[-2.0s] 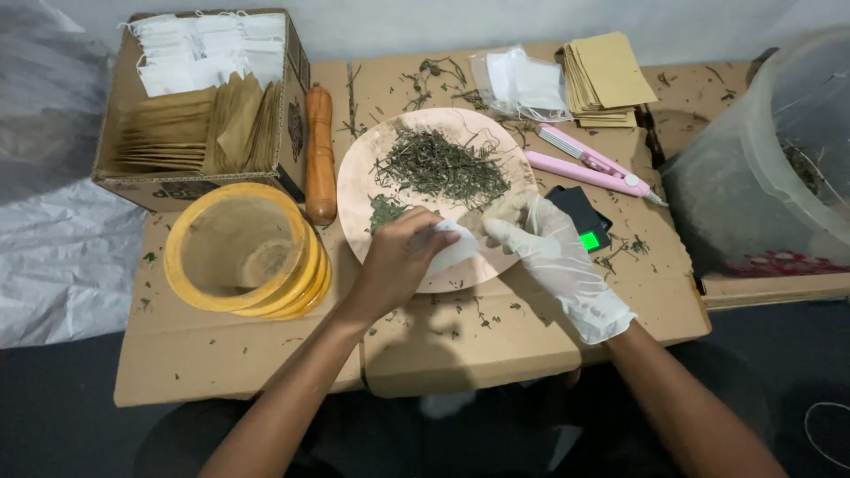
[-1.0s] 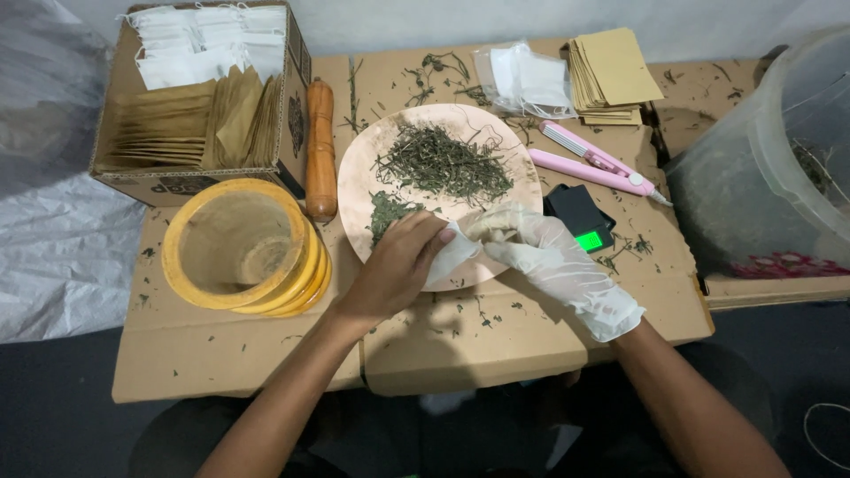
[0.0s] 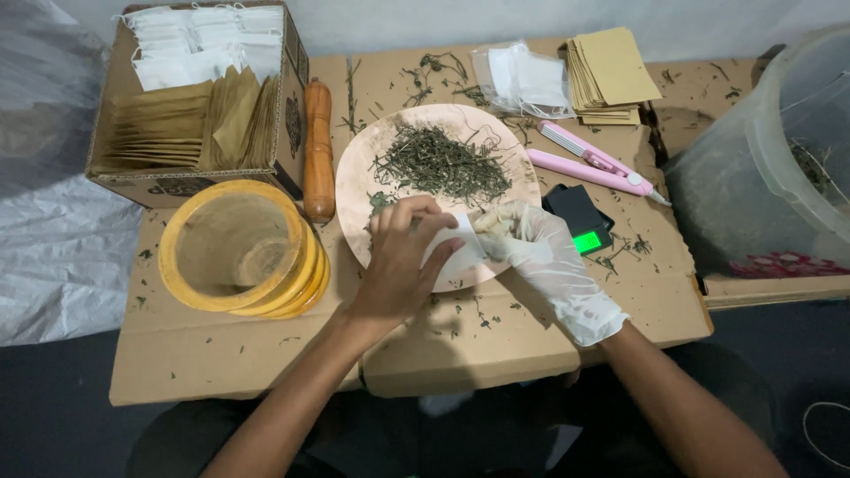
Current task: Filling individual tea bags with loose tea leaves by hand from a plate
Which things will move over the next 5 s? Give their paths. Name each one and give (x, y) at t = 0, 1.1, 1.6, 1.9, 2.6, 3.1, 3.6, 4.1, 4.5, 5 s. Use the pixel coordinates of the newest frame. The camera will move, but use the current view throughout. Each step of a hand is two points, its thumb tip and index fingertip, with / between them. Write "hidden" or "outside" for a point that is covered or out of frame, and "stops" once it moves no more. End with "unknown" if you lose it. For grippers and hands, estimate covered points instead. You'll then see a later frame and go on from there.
white tea bag: (456, 246) (455, 240) (451, 242) (453, 247) (462, 264) (464, 253) (394, 208) (374, 212) (372, 207) (380, 206)
clear plastic spoon: hidden hidden hidden hidden (437, 233) (439, 233) (451, 238) (457, 229) (457, 218) (445, 225)
left hand: (458, 241)/(453, 222) (451, 238)/(455, 233) (446, 229)/(451, 224) (455, 237)/(460, 232) (465, 247)/(474, 239) (483, 263)/(476, 235) (408, 212)/(396, 185) (382, 213)/(379, 191) (382, 211)/(380, 189) (390, 209)/(389, 190)
right hand: (474, 242)/(476, 222) (475, 246)/(478, 218) (467, 254)/(469, 231) (461, 269)/(463, 235) (446, 286)/(445, 252) (454, 281)/(450, 261) (473, 260)/(481, 240) (457, 274)/(453, 226) (459, 238)/(466, 204) (444, 257)/(448, 234)

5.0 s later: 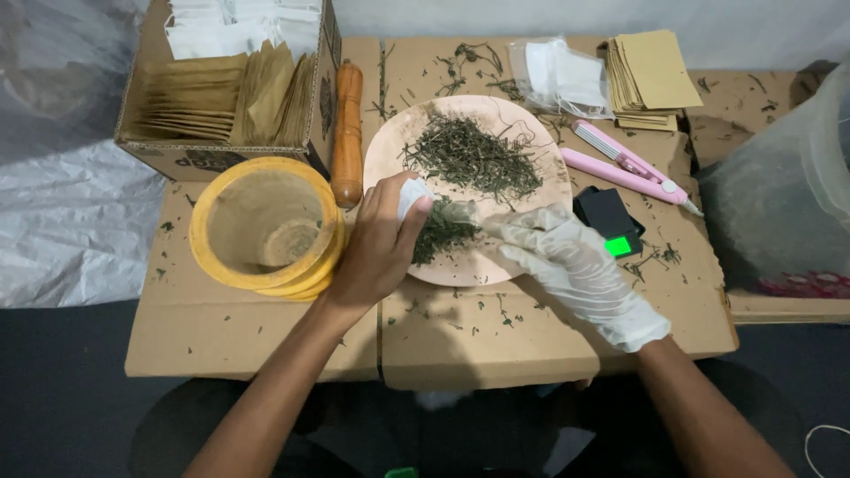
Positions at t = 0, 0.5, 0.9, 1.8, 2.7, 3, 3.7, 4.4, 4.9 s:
white tea bag: (413, 197) (419, 203) (442, 226) (440, 219) (450, 222) (445, 213) (448, 212) (444, 214) (427, 198)
clear plastic spoon: (478, 220) (512, 196) (500, 212) (518, 207) (494, 200) (477, 188) (463, 197) (469, 193) (488, 201)
left hand: (425, 200)/(421, 181) (436, 209)/(428, 194) (452, 231)/(449, 229) (454, 235)/(443, 199) (465, 246)/(458, 199) (459, 239)/(455, 186) (463, 231)/(452, 177) (472, 228)/(451, 171) (440, 206)/(431, 156)
right hand: (475, 253)/(481, 231) (524, 210)/(529, 194) (515, 219)/(517, 205) (550, 196)/(550, 197) (513, 174)/(510, 184) (476, 160)/(483, 174) (445, 171)/(459, 188) (477, 174)/(481, 172) (504, 191)/(509, 191)

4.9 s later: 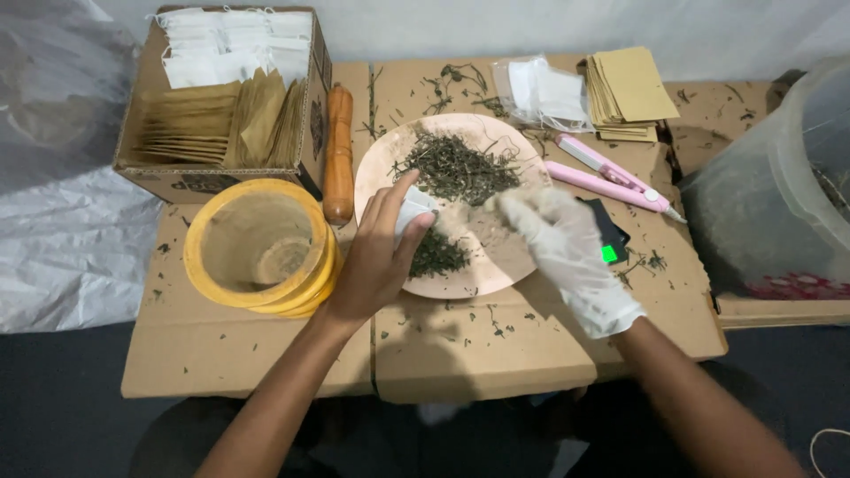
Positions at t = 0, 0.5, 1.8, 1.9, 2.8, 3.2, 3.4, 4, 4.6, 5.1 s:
white tea bag: (416, 210) (417, 210) (439, 235) (437, 231) (436, 232) (426, 222) (424, 217) (418, 216) (415, 215) (426, 227)
clear plastic spoon: (475, 211) (462, 243) (470, 231) (472, 231) (474, 210) (460, 195) (499, 182) (470, 240) (469, 232) (482, 227)
left hand: (428, 217)/(419, 170) (432, 218)/(422, 168) (451, 235)/(445, 185) (451, 237)/(441, 185) (447, 252)/(445, 205) (447, 236)/(432, 190) (444, 230)/(428, 189) (439, 225)/(425, 188) (437, 221)/(421, 188) (446, 230)/(438, 206)
right hand: (490, 201)/(496, 201) (468, 233)/(467, 236) (477, 210)/(478, 236) (484, 211)/(484, 232) (492, 182)/(489, 201) (469, 183)/(476, 178) (520, 175)/(501, 176) (489, 260)/(483, 236) (473, 269)/(468, 248) (503, 232)/(505, 223)

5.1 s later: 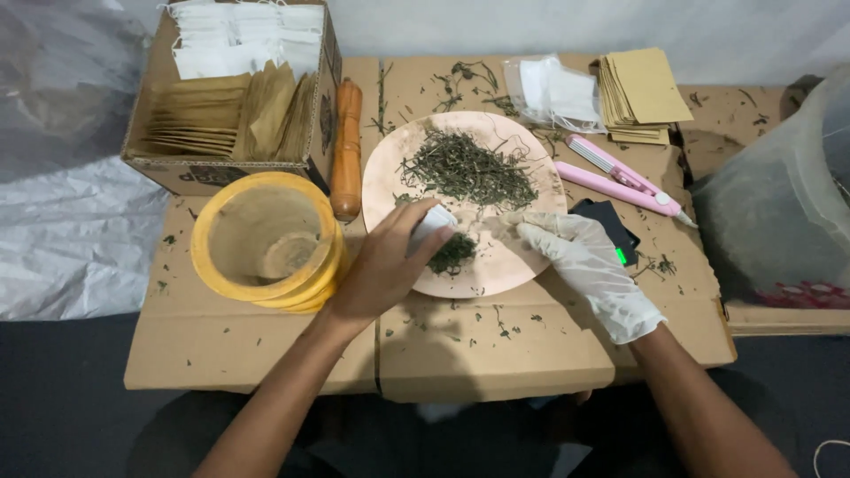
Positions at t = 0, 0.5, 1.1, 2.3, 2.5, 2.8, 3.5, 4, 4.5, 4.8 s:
clear plastic spoon: (489, 226) (480, 240) (500, 224) (483, 199) (478, 196) (474, 194) (474, 200) (474, 198) (464, 206) (461, 202)
left hand: (454, 229)/(445, 203) (456, 237)/(451, 212) (450, 234)/(442, 195) (452, 250)/(453, 205) (446, 246)/(448, 203) (445, 240)/(442, 197) (455, 242)/(440, 191) stops
right hand: (510, 231)/(513, 222) (513, 235)/(512, 236) (526, 214)/(529, 217) (499, 162)/(504, 179) (483, 161)/(488, 181) (477, 154)/(483, 177) (477, 173)/(485, 196) (470, 171)/(474, 195) (469, 184)/(466, 201) (486, 189)/(490, 195)

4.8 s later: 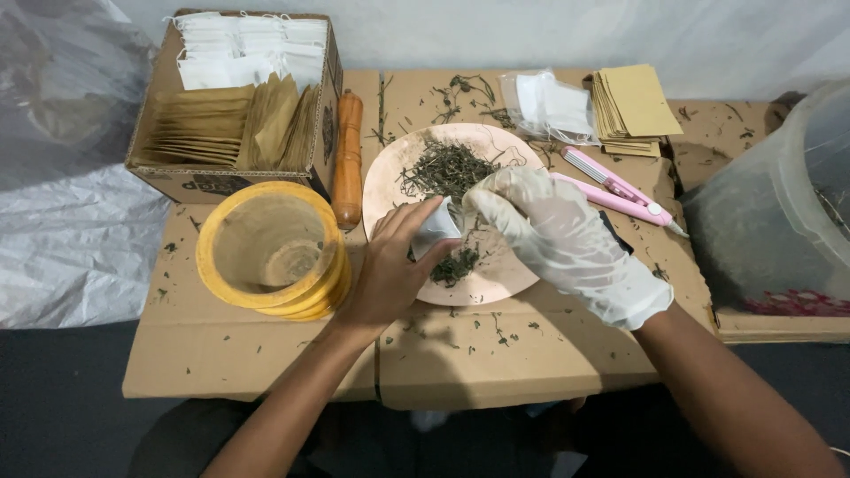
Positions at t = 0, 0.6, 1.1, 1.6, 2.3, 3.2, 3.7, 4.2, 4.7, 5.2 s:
clear plastic spoon: (462, 212) (476, 208) (503, 211) (503, 212) (490, 221) (512, 235) (506, 236) (478, 253) (491, 244) (490, 233)
left hand: (459, 247)/(442, 199) (462, 245)/(442, 199) (458, 248)/(446, 199) (457, 248)/(445, 201) (457, 248)/(444, 200) (444, 230)/(433, 193) stops
right hand: (487, 200)/(491, 206) (487, 208)/(492, 206) (541, 193)/(529, 209) (550, 197)/(536, 208) (531, 227)/(516, 220) (537, 222)/(537, 238) (517, 223)/(525, 232) (503, 235)/(505, 252) (509, 222)/(507, 244) (507, 208)/(512, 219)

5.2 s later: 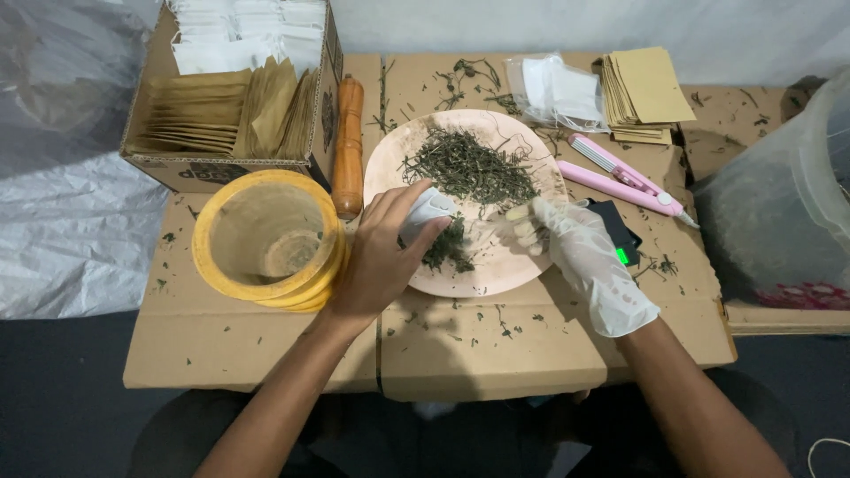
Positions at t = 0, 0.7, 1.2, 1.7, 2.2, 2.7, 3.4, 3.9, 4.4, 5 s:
white tea bag: (426, 212) (439, 219) (437, 223) (442, 226) (443, 220) (443, 215) (442, 205) (455, 197) (490, 225) (483, 231)
clear plastic spoon: (491, 224) (505, 201) (500, 205) (473, 211) (473, 210) (507, 219) (512, 232) (509, 239) hidden hidden
left hand: (448, 222)/(434, 182) (457, 238)/(442, 194) (453, 239)/(443, 199) (456, 246)/(448, 203) (453, 237)/(444, 185) (424, 221)/(426, 182) (442, 240)/(436, 236) (443, 227)/(438, 221) (475, 241)/(471, 207) (470, 239)/(466, 239)
right hand: (509, 199)/(514, 210) (553, 174)/(547, 185) (551, 189)/(539, 197) (484, 182)/(478, 199) (500, 209)/(490, 198) (530, 210)/(531, 213) (513, 226)/(523, 220) (507, 250)/(522, 234) (500, 230)/(502, 231) (500, 220)/(503, 212)

